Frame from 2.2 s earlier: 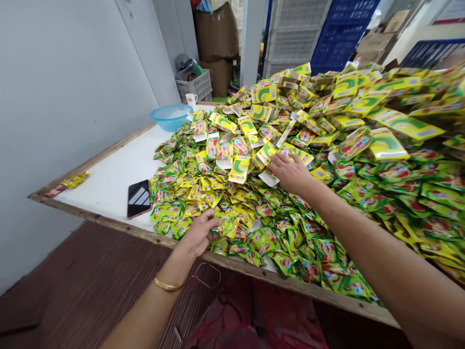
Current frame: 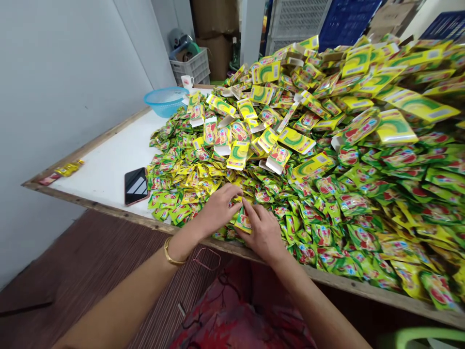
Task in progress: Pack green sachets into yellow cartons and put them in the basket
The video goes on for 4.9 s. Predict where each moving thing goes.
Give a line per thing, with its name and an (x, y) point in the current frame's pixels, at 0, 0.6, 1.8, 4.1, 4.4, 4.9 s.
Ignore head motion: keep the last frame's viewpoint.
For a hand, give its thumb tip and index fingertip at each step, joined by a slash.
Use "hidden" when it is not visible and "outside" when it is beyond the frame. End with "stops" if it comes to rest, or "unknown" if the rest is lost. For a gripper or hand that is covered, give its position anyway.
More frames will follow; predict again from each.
left hand: (240, 204)/(245, 199) (239, 210)/(244, 206) (243, 209)/(246, 213) (236, 208)/(242, 202) (238, 197)/(240, 199) (256, 226)/(257, 230)
right hand: (237, 225)/(242, 199) (242, 222)/(245, 199) (244, 218)/(250, 198) (361, 277)/(400, 256) (270, 231)/(271, 219) (310, 197)/(304, 184)

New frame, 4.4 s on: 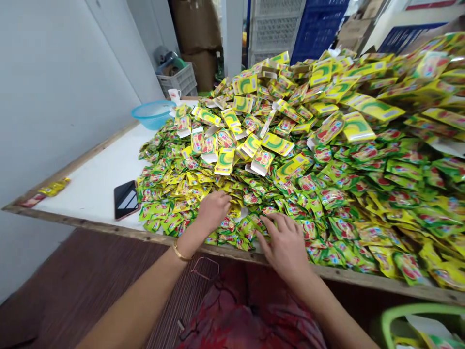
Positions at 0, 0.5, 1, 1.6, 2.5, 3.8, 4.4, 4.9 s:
yellow carton: (292, 167) (292, 167) (296, 159) (252, 218) (237, 225) (236, 226) (239, 224) (240, 223)
bunch of yellow-green sachets: hidden (251, 225) (246, 222) (225, 212) (222, 211) (227, 212) (229, 209) (231, 211)
left hand: (228, 200)/(230, 202) (247, 226)/(248, 230) (250, 222)/(247, 222) (232, 211)/(226, 206) (223, 213)/(220, 214) (229, 210)/(231, 212) (232, 211)/(233, 203) (231, 216)/(236, 207)
right hand: (259, 229)/(259, 218) (292, 194)/(285, 182) (295, 171)/(294, 158) (255, 226)/(252, 200) (236, 229)/(235, 206) (234, 230)/(235, 204) (236, 228)/(239, 204) (236, 228)/(239, 204)

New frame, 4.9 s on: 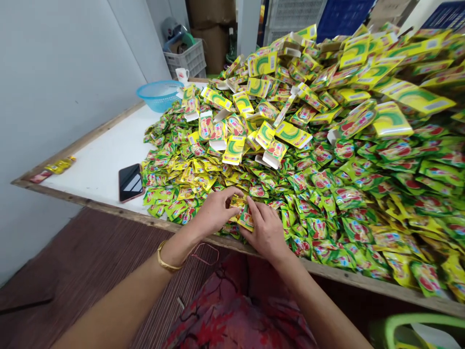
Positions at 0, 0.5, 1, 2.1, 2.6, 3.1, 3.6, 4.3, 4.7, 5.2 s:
yellow carton: (274, 153) (274, 153) (274, 153) (274, 153) (274, 153) (274, 153) (270, 156) (258, 200) (261, 213) (258, 215)
bunch of yellow-green sachets: hidden hidden hidden hidden hidden (229, 218) (230, 220) (234, 202) (242, 202) (241, 207)
left hand: (237, 209)/(243, 200) (240, 203)/(243, 203) (240, 207)/(248, 202) (230, 198)/(230, 196) (225, 196)/(226, 194) (229, 217)/(227, 218) (230, 212)/(227, 214) (235, 192)/(233, 192) (240, 193)/(242, 193) (246, 202)/(248, 205)

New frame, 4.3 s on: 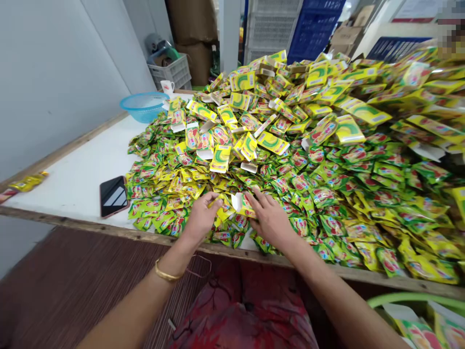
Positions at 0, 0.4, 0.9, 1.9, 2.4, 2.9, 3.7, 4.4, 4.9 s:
yellow carton: (245, 205) (248, 217) (245, 219) (242, 223) (245, 220) (246, 220) (312, 243) hidden hidden
bunch of yellow-green sachets: (222, 208) (229, 208) (229, 213) (232, 212) (233, 212) (233, 215) hidden hidden hidden
green sachets with red print: hidden hidden hidden hidden hidden hidden hidden (217, 220) (239, 226)
left hand: (222, 198)/(220, 199) (227, 199)/(229, 199) (233, 208)/(235, 210) (234, 209)/(237, 207) (231, 219)/(237, 208) (231, 216)/(232, 213) (217, 221)/(222, 219) (220, 227)/(216, 227) (243, 234)/(235, 232)
right hand: (250, 217)/(244, 195) (249, 225)/(247, 198) (243, 228)/(244, 205) (244, 227)/(244, 208) (244, 225)/(248, 207) (248, 224)/(248, 208) (308, 248)/(321, 228) unknown

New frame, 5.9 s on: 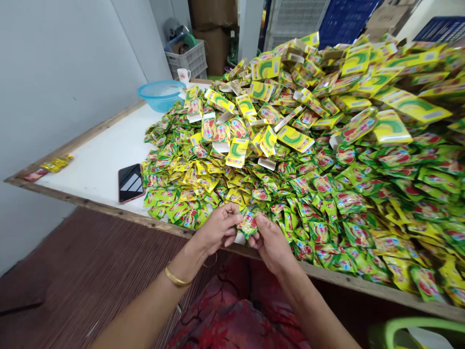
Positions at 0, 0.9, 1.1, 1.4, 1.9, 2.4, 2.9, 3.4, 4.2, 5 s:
yellow carton: (267, 164) (267, 164) (267, 164) (267, 164) (267, 164) (267, 164) (265, 163) (253, 205) (246, 222) (252, 219)
green sachets with red print: (248, 224) (230, 196) (227, 194) (228, 204) (237, 209) (225, 203) (226, 209) (219, 200) (233, 207) (243, 207)
left hand: (248, 218)/(236, 218) (229, 193)/(223, 197) (227, 194)/(222, 197) (228, 204)/(222, 210) (242, 214)/(232, 213) (230, 202)/(226, 209) (228, 204)/(222, 209) (226, 197)/(220, 200) (237, 213)/(244, 212) (247, 208)/(250, 198)
right hand: (256, 216)/(255, 230) (239, 200)/(236, 202) (238, 204)/(237, 209) (231, 225)/(228, 227) (240, 206)/(244, 215) (249, 190)/(246, 185) (272, 165)/(256, 159) (253, 214)/(255, 193) (243, 227)/(240, 201) (243, 225)/(253, 193)

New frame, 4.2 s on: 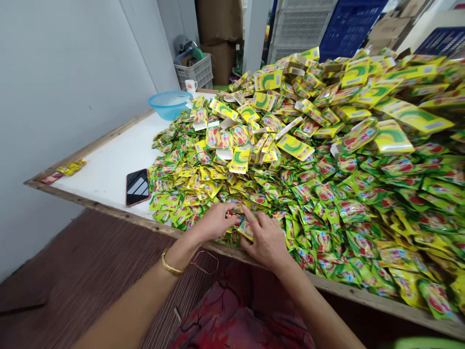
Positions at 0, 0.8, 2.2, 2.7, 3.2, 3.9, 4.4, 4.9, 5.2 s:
yellow carton: (247, 228) (253, 225) (272, 230) outside hidden hidden hidden hidden hidden
yellow carton: (239, 159) (239, 159) (239, 159) (239, 159) (239, 159) (239, 159) (239, 162) (263, 205) (251, 217)
green sachets with red print: (235, 212) (244, 212) hidden hidden hidden hidden hidden hidden hidden
bunch of green sachets: hidden hidden hidden hidden hidden hidden (245, 217) (219, 207) (222, 213)
left hand: (239, 219)/(246, 218) (248, 213)/(252, 203) unknown
right hand: (244, 233)/(242, 206) (245, 231)/(255, 199) (256, 238)/(275, 208) unknown

